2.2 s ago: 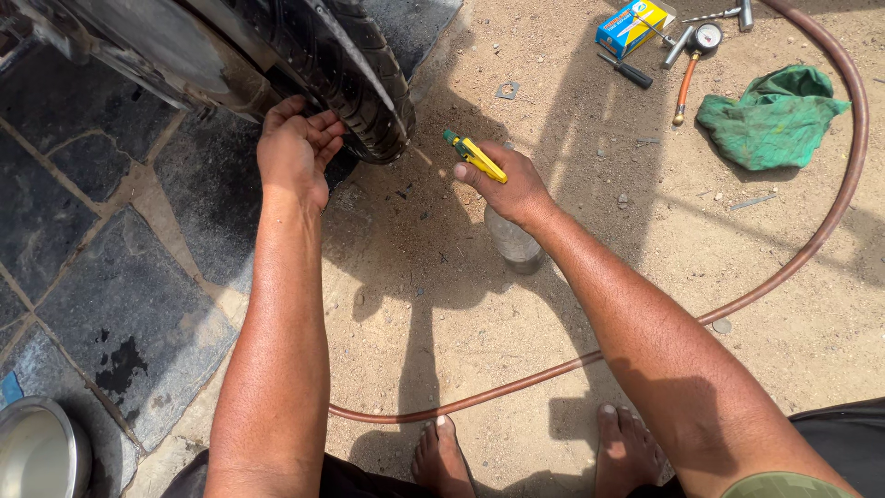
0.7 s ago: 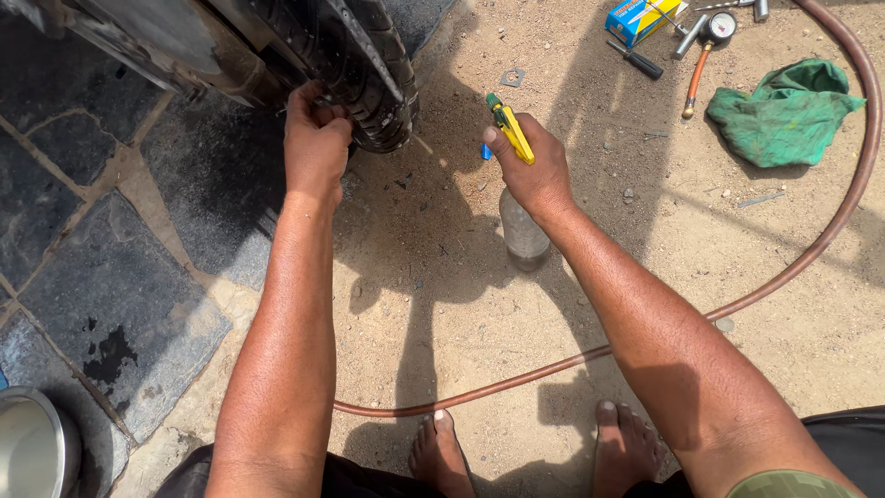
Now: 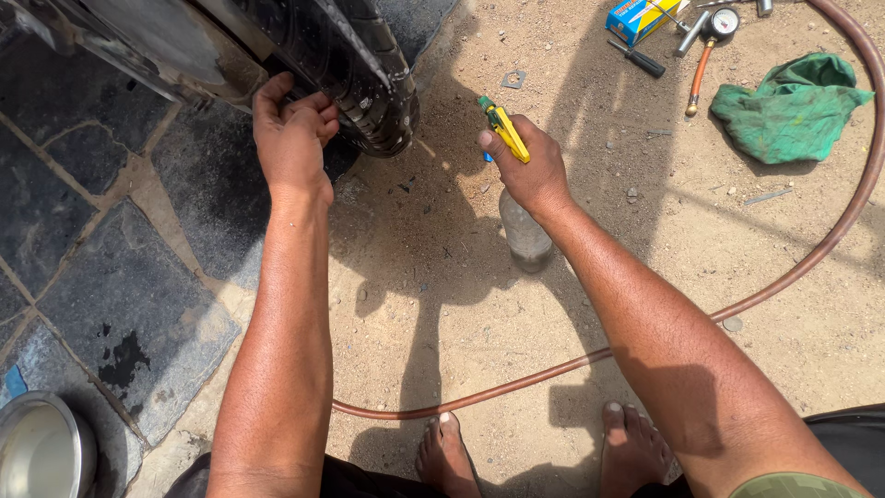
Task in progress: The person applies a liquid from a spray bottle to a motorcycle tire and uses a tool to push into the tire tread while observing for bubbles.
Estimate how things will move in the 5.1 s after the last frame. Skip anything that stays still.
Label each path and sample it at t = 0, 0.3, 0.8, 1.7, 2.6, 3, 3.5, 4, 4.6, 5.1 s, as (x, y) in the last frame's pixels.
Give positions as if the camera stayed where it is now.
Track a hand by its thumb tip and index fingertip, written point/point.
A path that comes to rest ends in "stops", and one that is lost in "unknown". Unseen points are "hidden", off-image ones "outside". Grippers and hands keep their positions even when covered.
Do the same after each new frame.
clear spray bottle with yellow trigger head: (516, 147) (517, 148) (517, 150) (516, 149) (513, 153) (515, 155) (512, 154) (511, 157) (512, 157) (467, 176)
motorcycle wheel with black tire: (353, 72) (348, 70) (349, 70) (345, 63) (339, 50) stops
left hand: (312, 120)/(287, 76) (298, 111)/(272, 62) (297, 106)/(268, 58) (312, 93)/(272, 48) (339, 54)/(242, 27) (342, 68)/(245, 38) (346, 86)/(243, 32) (340, 60)/(246, 33) (342, 90)/(246, 38) (366, 101)/(260, 30)
right hand: (480, 136)/(497, 140) (482, 138)/(498, 145) (482, 140)/(498, 148) (481, 141)/(495, 149) (477, 146)/(494, 141) (476, 147)/(494, 150) (475, 147)/(495, 147) (474, 149)/(493, 148) (474, 150)/(492, 152) (424, 174)/(449, 162)

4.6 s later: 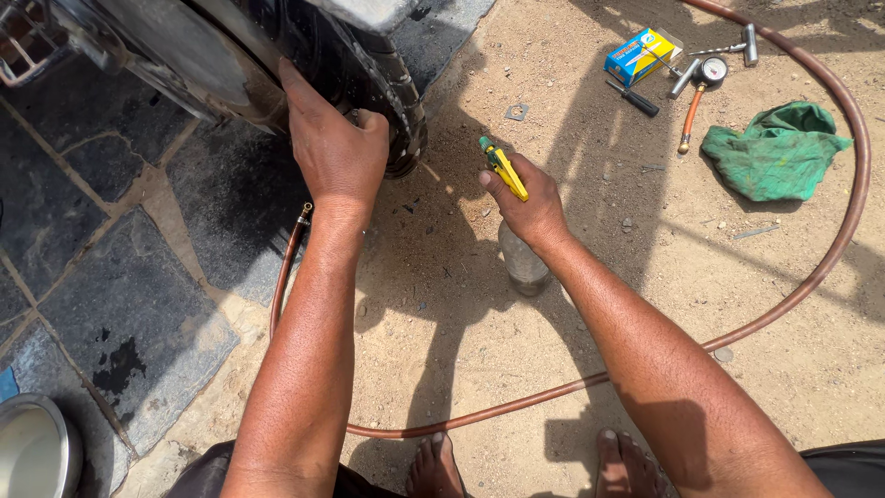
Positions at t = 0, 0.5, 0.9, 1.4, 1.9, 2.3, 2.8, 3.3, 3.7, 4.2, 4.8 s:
clear spray bottle with yellow trigger head: (514, 184) (472, 201) (432, 193) (434, 195) (500, 167) (529, 173) stops
motorcycle wheel with black tire: (359, 80) (361, 82) (357, 82) (360, 86) (363, 86) (359, 87) (355, 90) (355, 89) (355, 90) (341, 80) (338, 77)
left hand: (358, 116)/(273, 64) (379, 126)/(287, 58) (389, 129)/(291, 63) (388, 128)/(290, 64) (391, 131)/(292, 63) (390, 128)/(289, 63) (360, 134)/(279, 66) (354, 143)/(279, 65) (353, 145)/(278, 68) (359, 128)/(272, 58) (361, 104)/(273, 57)
right hand: (479, 176)/(495, 179) (432, 197)/(455, 187) (389, 179)/(429, 184) (387, 180)/(429, 185) (458, 151)/(481, 153) (492, 164)/(510, 159) (501, 155)/(513, 153) stops

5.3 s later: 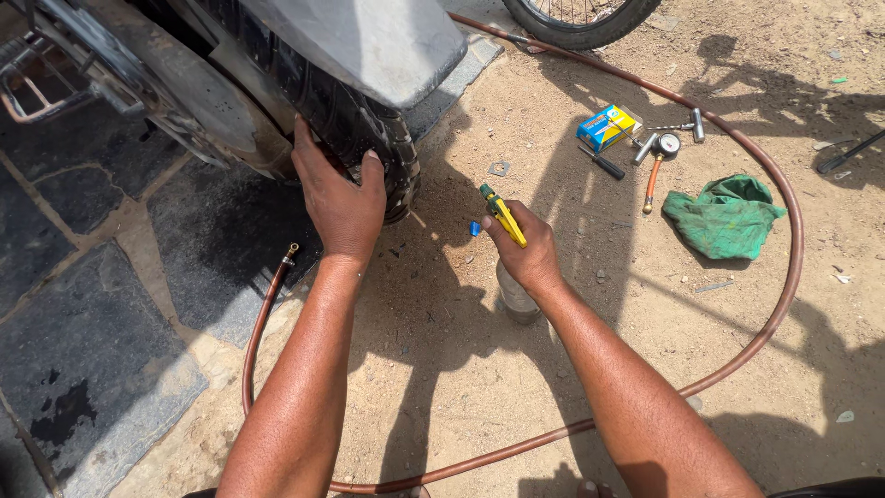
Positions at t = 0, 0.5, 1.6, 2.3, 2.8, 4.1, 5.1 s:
clear spray bottle with yellow trigger head: (513, 230) (510, 231) (498, 232) (452, 211) (459, 190) (463, 206) (502, 235)
motorcycle wheel with black tire: (354, 133) (353, 132) (367, 130) (368, 139) (372, 139) (360, 131) (364, 131)
left hand: (369, 156)/(296, 117) (368, 155)/(293, 117) (355, 169)/(305, 110) (345, 172)/(304, 110) (345, 175)/(307, 110) (347, 176)/(306, 114) (375, 147)/(306, 112)
right hand: (482, 221)/(494, 216) (478, 222)/(490, 216) (465, 227)/(478, 214) (423, 200)/(455, 208) (427, 182)/(455, 196) (422, 205)/(442, 202) (467, 225)/(485, 230)

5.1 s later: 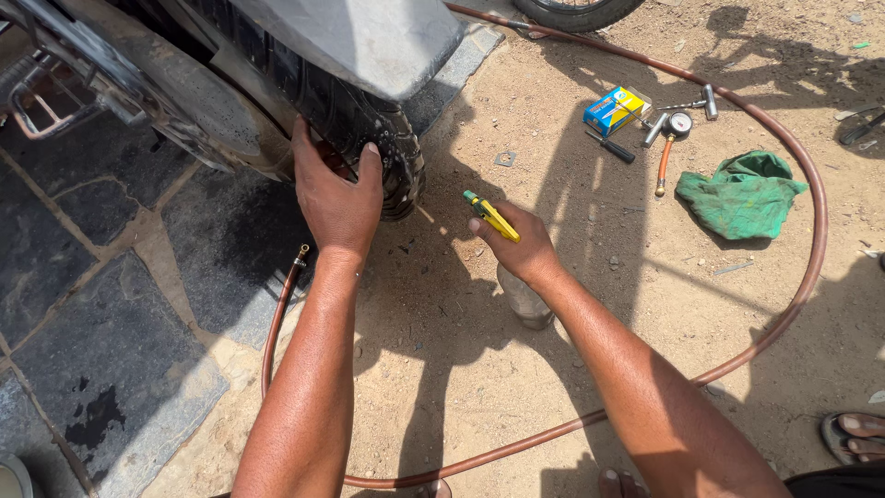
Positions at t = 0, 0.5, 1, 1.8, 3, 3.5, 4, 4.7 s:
clear spray bottle with yellow trigger head: (505, 230) (501, 230) (501, 230) (492, 232) stops
left hand: (369, 147)/(295, 115) (367, 144)/(296, 121) (373, 143)/(293, 118) (398, 191)/(364, 151) (404, 201)/(382, 148) (407, 197)/(381, 143) (400, 201)/(384, 152) (398, 201)/(380, 149)
right hand: (469, 222)/(488, 226) (465, 227)/(478, 220) (464, 229)/(477, 222) (459, 229)/(470, 221) (455, 233)/(470, 226) stops

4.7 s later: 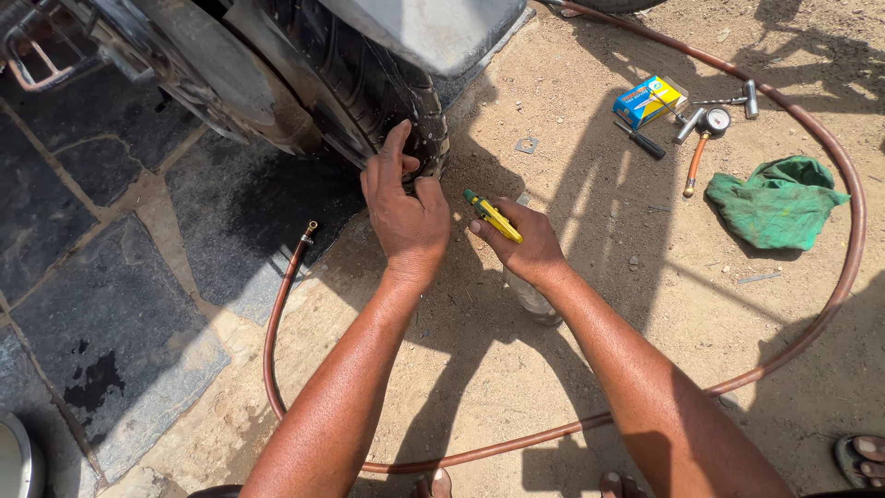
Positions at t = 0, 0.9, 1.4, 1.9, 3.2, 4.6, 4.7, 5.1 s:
clear spray bottle with yellow trigger head: (505, 228) (471, 214) (471, 213) (472, 210) (483, 210) (518, 233) (516, 233) (511, 236)
left hand: (417, 186)/(402, 129) (411, 159)/(357, 123) (410, 159)/(353, 123) (409, 160)/(353, 121) (409, 159)/(350, 120) (389, 162)/(351, 129) (407, 165)/(361, 134) (409, 158)/(359, 126)
right hand: (470, 225)/(486, 223) (427, 198)/(455, 205) (428, 198)/(454, 206) (429, 196)/(456, 206) (441, 197)/(463, 194) (480, 224)/(494, 219) (479, 224)/(492, 216) (473, 229)/(489, 218)

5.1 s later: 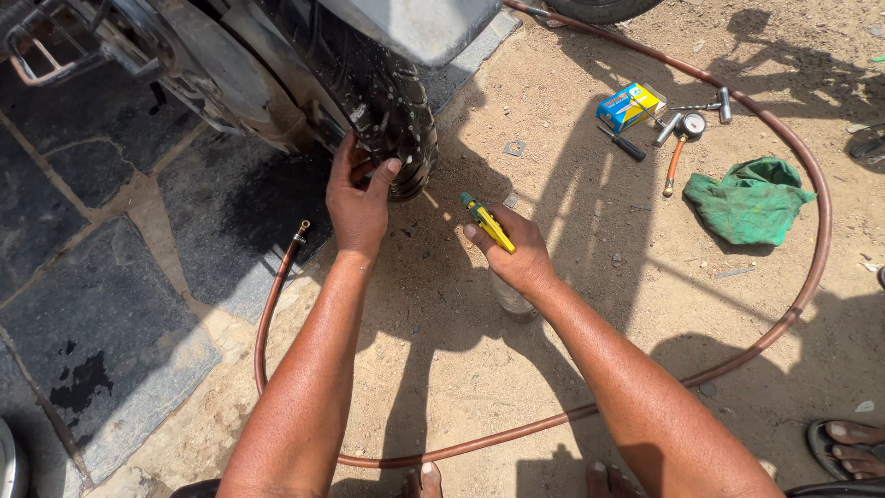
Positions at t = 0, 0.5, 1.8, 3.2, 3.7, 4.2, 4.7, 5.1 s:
clear spray bottle with yellow trigger head: (499, 237) (489, 220) (477, 220) (511, 227) (511, 228) (490, 243) (508, 232) (501, 206)
left hand: (400, 161)/(353, 131) (384, 149)/(345, 121) (383, 142)/(344, 117) (354, 106)/(320, 91) (353, 105)/(320, 89) (340, 96)/(316, 81) (354, 107)/(324, 93) (370, 124)/(334, 108)
right hand: (463, 229)/(479, 220) (449, 214)/(464, 214) (437, 214)/(466, 223) (476, 222)/(487, 224) (476, 222)/(489, 226) (454, 239)/(474, 238) (469, 227)/(486, 226) (456, 198)/(475, 196)

